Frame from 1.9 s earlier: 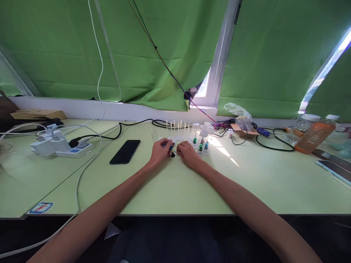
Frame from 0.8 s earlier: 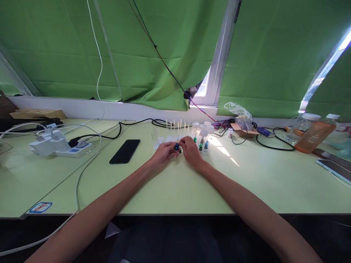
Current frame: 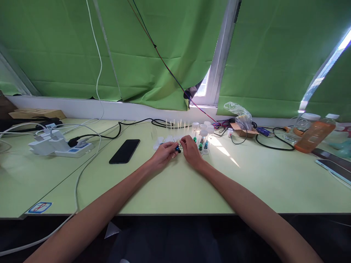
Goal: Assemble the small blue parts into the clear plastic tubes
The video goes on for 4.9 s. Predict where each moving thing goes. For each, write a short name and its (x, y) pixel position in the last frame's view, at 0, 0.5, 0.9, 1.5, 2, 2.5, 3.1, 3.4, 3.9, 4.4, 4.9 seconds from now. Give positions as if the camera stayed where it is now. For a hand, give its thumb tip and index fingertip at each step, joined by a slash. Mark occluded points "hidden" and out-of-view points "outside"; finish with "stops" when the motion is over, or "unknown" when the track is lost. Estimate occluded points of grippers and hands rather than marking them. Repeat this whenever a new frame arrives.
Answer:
small blue part with thin metal needle: (177, 148) (178, 145) (178, 145) (179, 145) (179, 145) (179, 145) (176, 144) (173, 142) stops
right hand: (182, 141)/(181, 144) (183, 141)/(182, 144) (182, 142)/(181, 145) (181, 143)/(180, 145) (181, 143)/(180, 144) (181, 143)/(180, 145) (184, 142)/(181, 143) (183, 149)/(179, 147) (177, 152)/(174, 151) stops

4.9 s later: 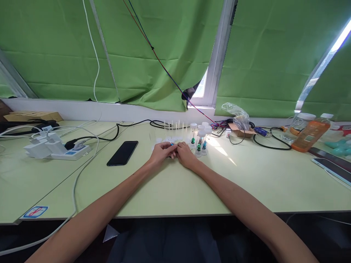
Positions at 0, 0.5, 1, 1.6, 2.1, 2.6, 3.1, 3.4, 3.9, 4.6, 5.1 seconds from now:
right hand: (177, 152)/(174, 154) (178, 149)/(174, 151) (179, 146)/(177, 147) (180, 146)/(177, 145) (182, 142)/(180, 144) (182, 140)/(180, 140) (182, 141)/(179, 143) stops

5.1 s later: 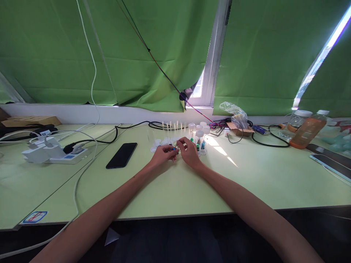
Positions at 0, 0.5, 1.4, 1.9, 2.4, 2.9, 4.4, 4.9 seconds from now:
small blue part with thin metal needle: (174, 148) (174, 148) (173, 146) (171, 147) (169, 146) stops
left hand: (181, 150)/(178, 153) (180, 150)/(177, 153) (178, 148)/(176, 152) (178, 148)/(175, 152) (176, 146)/(173, 148) (174, 146)/(172, 146) (171, 146)/(171, 145) (171, 146)/(171, 145)
right hand: (179, 142)/(178, 145) (178, 143)/(177, 146) (177, 143)/(175, 146) (177, 144)/(176, 147) (177, 145)/(175, 148) (176, 145)/(175, 150) (173, 146)/(174, 155) (173, 146)/(173, 154)

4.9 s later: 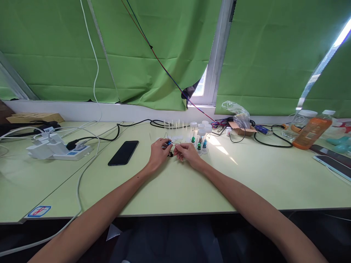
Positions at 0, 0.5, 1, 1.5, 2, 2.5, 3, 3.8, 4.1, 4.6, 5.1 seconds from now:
right hand: (175, 144)/(175, 153) (177, 141)/(174, 151) (176, 142)/(172, 152) (177, 141)/(174, 150) (177, 142)/(173, 150) (175, 143)/(174, 153) (176, 141)/(176, 152) (176, 141)/(176, 151) (177, 141)/(176, 150) (176, 141)/(175, 153) (181, 137)/(174, 151)

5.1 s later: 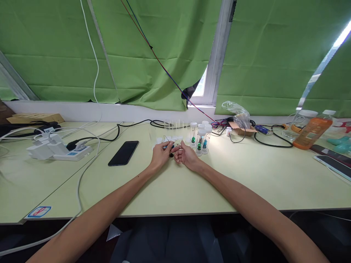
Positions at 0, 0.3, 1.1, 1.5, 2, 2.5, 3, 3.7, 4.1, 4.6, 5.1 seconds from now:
right hand: (181, 137)/(174, 151) (180, 138)/(173, 151) (176, 143)/(178, 144) (176, 144)/(177, 143) (178, 143)/(177, 144) (178, 143)/(177, 149) (176, 144)/(175, 143) (176, 143)/(177, 145) (177, 140)/(179, 147) (179, 139)/(176, 147) (178, 142)/(173, 146)

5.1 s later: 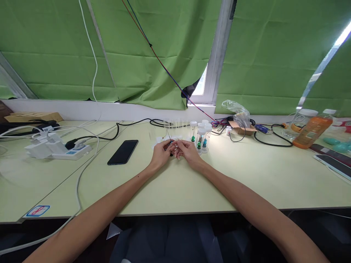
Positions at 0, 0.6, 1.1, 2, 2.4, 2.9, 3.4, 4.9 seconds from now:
right hand: (178, 141)/(172, 145) (175, 143)/(172, 143) (174, 145)/(172, 143) (172, 147)/(173, 145) (173, 144)/(175, 147) (177, 140)/(175, 148) (179, 139)/(173, 145) (174, 142)/(175, 146)

